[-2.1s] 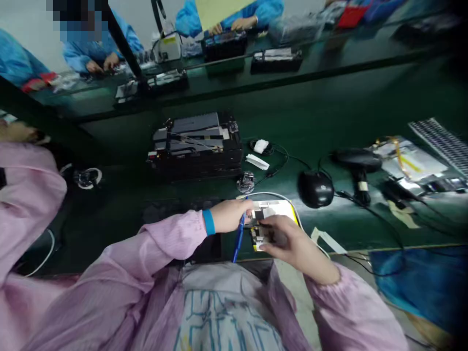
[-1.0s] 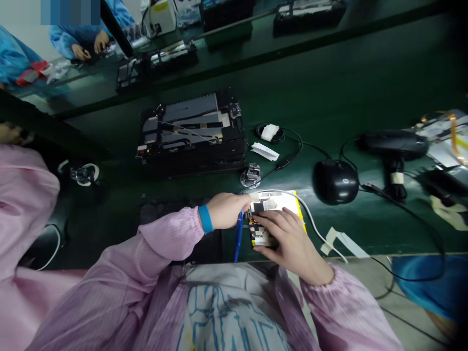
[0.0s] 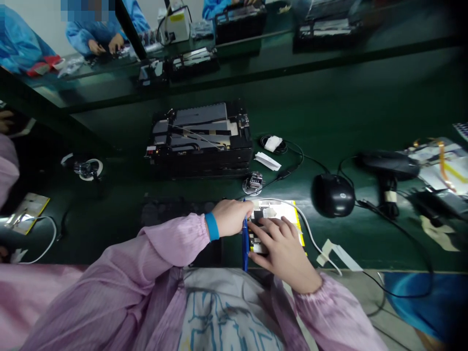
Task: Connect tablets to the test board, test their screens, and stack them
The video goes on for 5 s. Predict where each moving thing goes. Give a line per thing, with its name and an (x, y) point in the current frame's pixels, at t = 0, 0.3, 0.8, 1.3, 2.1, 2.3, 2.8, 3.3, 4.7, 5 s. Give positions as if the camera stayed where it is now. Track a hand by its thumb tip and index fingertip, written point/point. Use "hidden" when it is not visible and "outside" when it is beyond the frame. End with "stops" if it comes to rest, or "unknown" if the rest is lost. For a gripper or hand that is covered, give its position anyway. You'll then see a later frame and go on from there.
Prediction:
blue pen: (246, 244) (244, 237) (245, 254) (242, 258) (242, 250) (242, 250) (241, 250) (240, 250) (123, 213) (107, 209)
black VAIO tablet: (181, 216) (181, 216) (181, 216) (181, 216) (181, 216) (181, 216) (181, 216) (181, 216) (173, 232) (173, 235)
left hand: (244, 219)/(248, 220) (248, 218)/(247, 214) (256, 230)/(256, 232) (254, 235)/(252, 235) (250, 229)/(242, 236) (249, 228)/(243, 235) (251, 230)/(241, 235) (251, 230)/(242, 234) (136, 204)/(126, 201) (131, 201)/(128, 203)
right hand: (247, 248)/(248, 223) (254, 239)/(253, 219) (265, 234)/(265, 228) (267, 232)/(265, 233) (262, 240)/(258, 232) (261, 240)/(258, 229) (261, 241)/(257, 230) (260, 241)/(254, 229) (253, 225)/(259, 208) (247, 227)/(256, 206)

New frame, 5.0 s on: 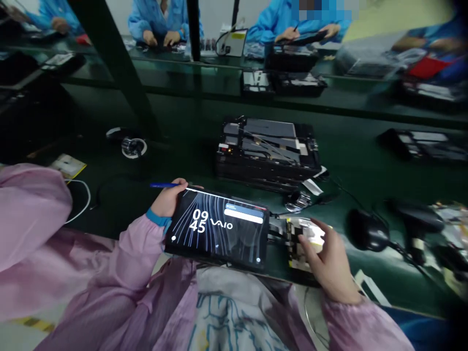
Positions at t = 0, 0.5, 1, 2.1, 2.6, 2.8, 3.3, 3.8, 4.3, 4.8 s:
black VAIO tablet: (218, 227) (223, 233) (218, 241) (216, 239) (222, 230) (221, 228) (223, 229) (223, 229) (224, 226) (224, 225)
clear protective film: (218, 227) (222, 233) (216, 242) (201, 235) (205, 273) (202, 273) (282, 226) (256, 243) (228, 261) (281, 233)
left hand: (192, 184)/(183, 185) (188, 184)/(182, 185) (189, 190)/(184, 189) (189, 187)/(182, 189) (189, 186)/(180, 188) (189, 185)/(181, 188) (190, 186)/(183, 188) (195, 193)/(183, 188) (192, 186)/(185, 186) (194, 186)/(187, 187)
right hand: (300, 236)/(309, 218) (239, 231)/(248, 202) (201, 222)/(199, 190) (202, 216)/(200, 220) (211, 308)/(203, 314) (226, 295)/(215, 301) (311, 185)/(316, 191) unknown

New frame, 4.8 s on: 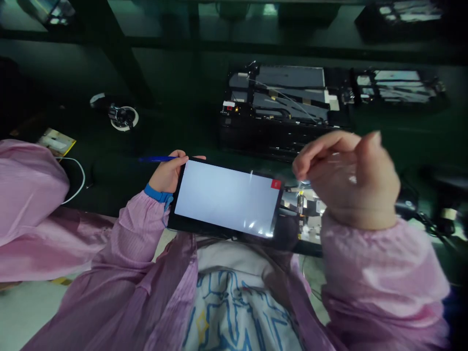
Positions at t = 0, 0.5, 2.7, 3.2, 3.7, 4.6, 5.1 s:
blue pen: (159, 159) (159, 160) (142, 152) (142, 154) (149, 156) (155, 158) (156, 159)
black VAIO tablet: (227, 200) (228, 203) (218, 187) (216, 198) (222, 200) (221, 206) (219, 205)
clear protective film: (296, 205) (299, 177) hidden hidden hidden hidden hidden
black tablet with exposed back: (396, 86) (396, 86) (326, 71) (311, 77) (288, 87) stops
left hand: (190, 158)/(183, 160) (189, 157)/(183, 160) (181, 147)/(175, 153) (183, 150)/(174, 155) (184, 153)/(179, 158) (186, 156)/(182, 159) (187, 155)/(182, 161)
right hand: (360, 133)/(308, 160) (398, 51)/(321, 112) (369, 56)/(362, 64) unknown

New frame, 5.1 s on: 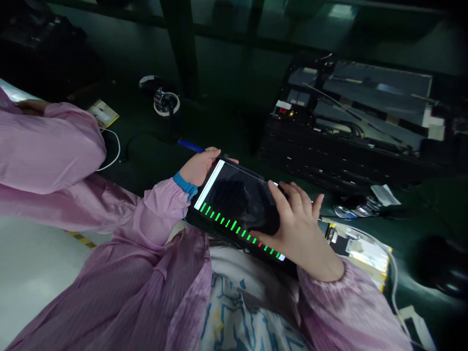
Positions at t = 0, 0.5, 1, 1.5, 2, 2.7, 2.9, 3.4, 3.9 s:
blue pen: (192, 147) (187, 145) (182, 140) (185, 141) (190, 146) (192, 146) (192, 146) (194, 147) (196, 148)
black VAIO tablet: (244, 211) (252, 209) (260, 205) (255, 203) (253, 206) (251, 208) (250, 207) (251, 208) (251, 211)
right hand: (251, 224)/(268, 183) (325, 212)/(334, 189) (330, 214)/(320, 205) (339, 218)/(324, 206) (327, 213)/(317, 208) (288, 240)/(319, 200) (286, 242)/(314, 201) (282, 242)/(308, 199) (264, 248)/(274, 217)

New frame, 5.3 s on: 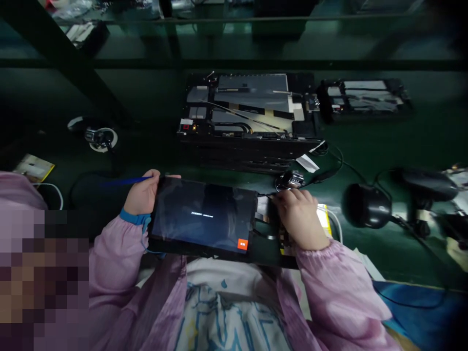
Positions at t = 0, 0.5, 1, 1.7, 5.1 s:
white USB cable: (337, 222) (336, 236) (345, 237) (345, 240) hidden
right hand: (276, 198)/(278, 200) (265, 225)/(264, 226) (268, 228)/(264, 228) (262, 223)/(257, 224) unknown

